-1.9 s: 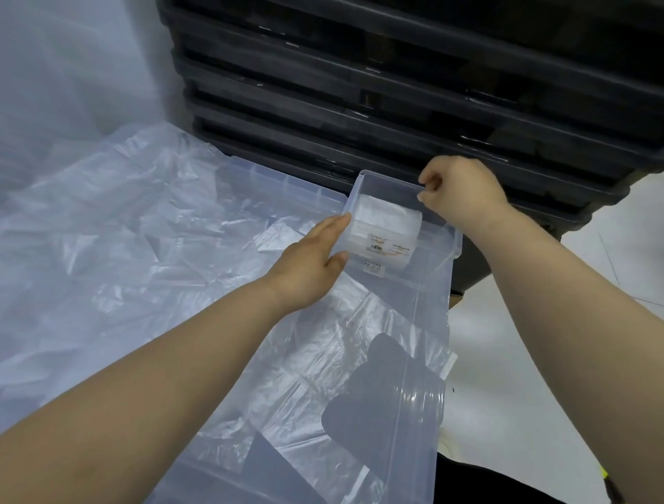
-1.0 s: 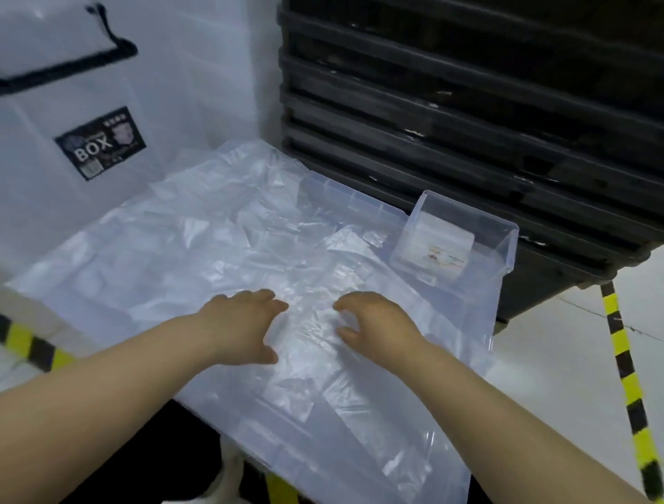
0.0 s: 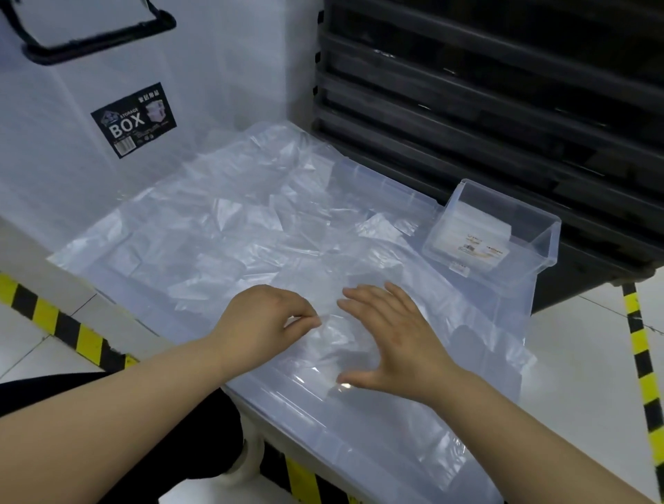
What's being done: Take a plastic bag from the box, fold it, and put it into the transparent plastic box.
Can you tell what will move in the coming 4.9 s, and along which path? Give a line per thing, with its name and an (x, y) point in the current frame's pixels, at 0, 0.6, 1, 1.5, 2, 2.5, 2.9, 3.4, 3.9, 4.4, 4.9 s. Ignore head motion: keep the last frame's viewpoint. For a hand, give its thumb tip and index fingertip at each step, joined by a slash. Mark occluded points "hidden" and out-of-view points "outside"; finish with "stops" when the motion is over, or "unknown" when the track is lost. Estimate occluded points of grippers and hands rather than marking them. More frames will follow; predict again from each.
thin translucent plastic bag: (327, 296) (352, 309) (360, 316) (376, 324) (395, 313) (391, 280) (368, 303) (362, 315) (346, 318) (353, 315) (366, 311)
left hand: (325, 318)/(315, 335) (323, 356)/(310, 371) (342, 391)/(322, 405) (382, 366)/(379, 382) (365, 296)/(356, 286) (319, 315)/(309, 318) (304, 340)/(287, 351) (338, 276)/(307, 262) (284, 244)/(296, 242) (362, 365)/(348, 355) unknown
right hand: (333, 364)/(338, 300) (420, 380)/(405, 370) (466, 385)/(455, 375) (421, 403)/(416, 339) (473, 294)/(465, 294) (486, 350)/(479, 351) (449, 370)/(448, 375) (445, 351)/(445, 364) (449, 349)/(450, 362) (447, 349)/(454, 364) (448, 348)/(459, 324)

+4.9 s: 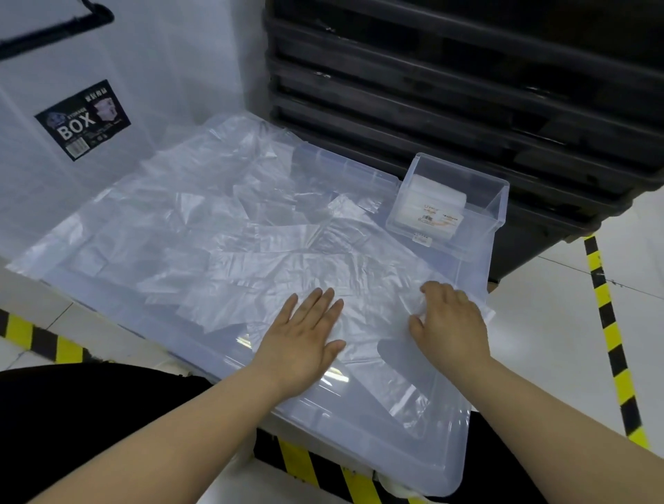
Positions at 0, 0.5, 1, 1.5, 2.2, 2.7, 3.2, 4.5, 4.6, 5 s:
thin translucent plastic bag: (337, 289) (343, 294) (345, 289) (336, 284) (330, 279) (334, 280) (340, 283) (324, 282) (325, 285) (315, 288)
right hand: (412, 312)/(421, 289) (384, 313)/(392, 311) (416, 285)/(403, 280) (401, 270)/(407, 261) (379, 285)/(388, 253) (378, 286)/(388, 252) (384, 278)/(395, 239) (348, 320)/(329, 320) (347, 321)/(328, 321) (343, 342)/(326, 322)

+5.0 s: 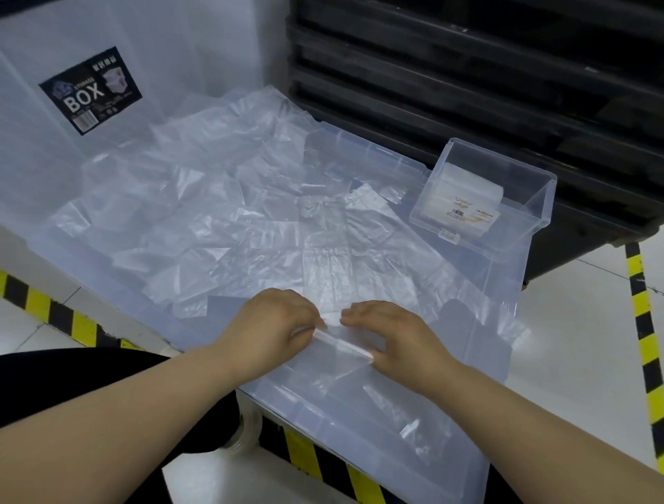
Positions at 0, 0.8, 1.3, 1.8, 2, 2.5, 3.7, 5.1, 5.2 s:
thin translucent plastic bag: (329, 286) (330, 261) (329, 255) (325, 268) (327, 270) (332, 283) stops
left hand: (313, 329)/(323, 338) (313, 276)/(328, 278) (334, 296)/(328, 310) (317, 315)/(314, 334) (322, 317)/(320, 334) (319, 310)/(315, 320) (319, 288)/(314, 263) (323, 277)/(312, 266) (324, 277)/(309, 266)
right hand: (356, 346)/(339, 323) (346, 277)/(349, 286) (340, 278)/(353, 285) (353, 311)/(351, 288) (359, 331)/(346, 311) (363, 298)/(347, 297) (342, 273)/(344, 266) (335, 301)/(342, 290) (336, 301)/(342, 282)

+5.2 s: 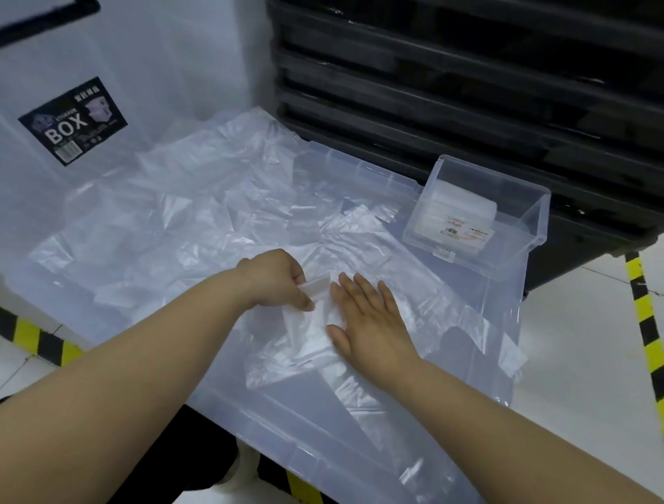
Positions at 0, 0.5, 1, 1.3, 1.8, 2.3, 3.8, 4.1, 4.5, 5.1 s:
thin translucent plastic bag: (319, 310) (346, 240) (486, 185) (493, 187) (462, 197) (460, 201) (460, 209) stops
thin translucent plastic bag: (317, 362) (317, 362) (317, 362) (317, 362) (317, 362) (317, 362) (316, 316) (324, 315) (346, 322) (349, 327)
left hand: (316, 304)/(300, 293) (337, 237)/(327, 230) (414, 218)/(418, 178) (423, 227)/(430, 184) (423, 231)/(430, 187) (422, 231)/(430, 187) (294, 369)/(287, 339) (304, 350)/(304, 310) (312, 333)/(302, 342) (309, 342)/(301, 349)
right hand: (329, 329)/(335, 306) (361, 259)/(362, 264) (510, 194)/(504, 201) (520, 187)/(512, 185) (482, 192)/(499, 168) (490, 188)/(494, 179) (338, 403)/(342, 372) (364, 346)/(361, 350) (387, 361)/(381, 357) (383, 349)/(385, 363)

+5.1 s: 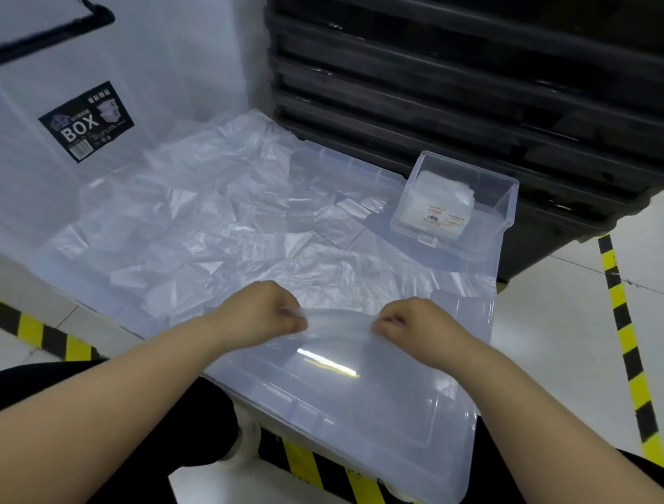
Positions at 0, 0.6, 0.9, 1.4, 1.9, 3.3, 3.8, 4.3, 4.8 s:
thin translucent plastic bag: (342, 286) (343, 295) (351, 291) (362, 290) (358, 292) (354, 293) (355, 289) stops
left hand: (308, 315)/(300, 322) (306, 270)/(299, 254) (361, 317)/(357, 288) (341, 330)/(354, 279) (336, 346)/(344, 276) (307, 270)/(308, 274) (348, 308)/(347, 275) (340, 303)/(341, 254) (320, 283)/(314, 246)
right hand: (373, 319)/(375, 332) (397, 311)/(404, 327) (407, 316)/(406, 331) (451, 277)/(459, 242) (365, 330)/(374, 286) (414, 286)/(405, 275) (398, 262)/(399, 243) (359, 289)/(364, 253) (439, 282)/(445, 249)

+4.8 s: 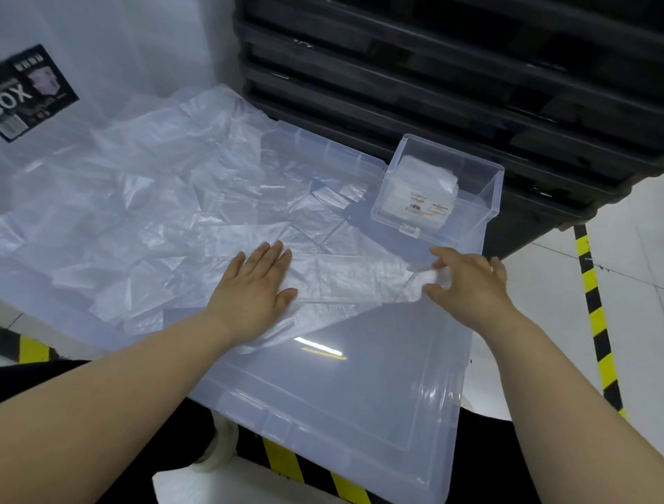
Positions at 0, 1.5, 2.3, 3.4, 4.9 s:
thin translucent plastic bag: (332, 279) (313, 281) (311, 265) (331, 273) (319, 293)
left hand: (295, 279)/(289, 238) (299, 293)/(283, 222) (292, 272)/(266, 199) (293, 232)/(265, 214) (296, 320)/(311, 315)
right hand: (421, 275)/(428, 239) (342, 282)/(357, 280) (351, 270)/(361, 278) (349, 307)/(357, 315) (332, 356)/(314, 316)

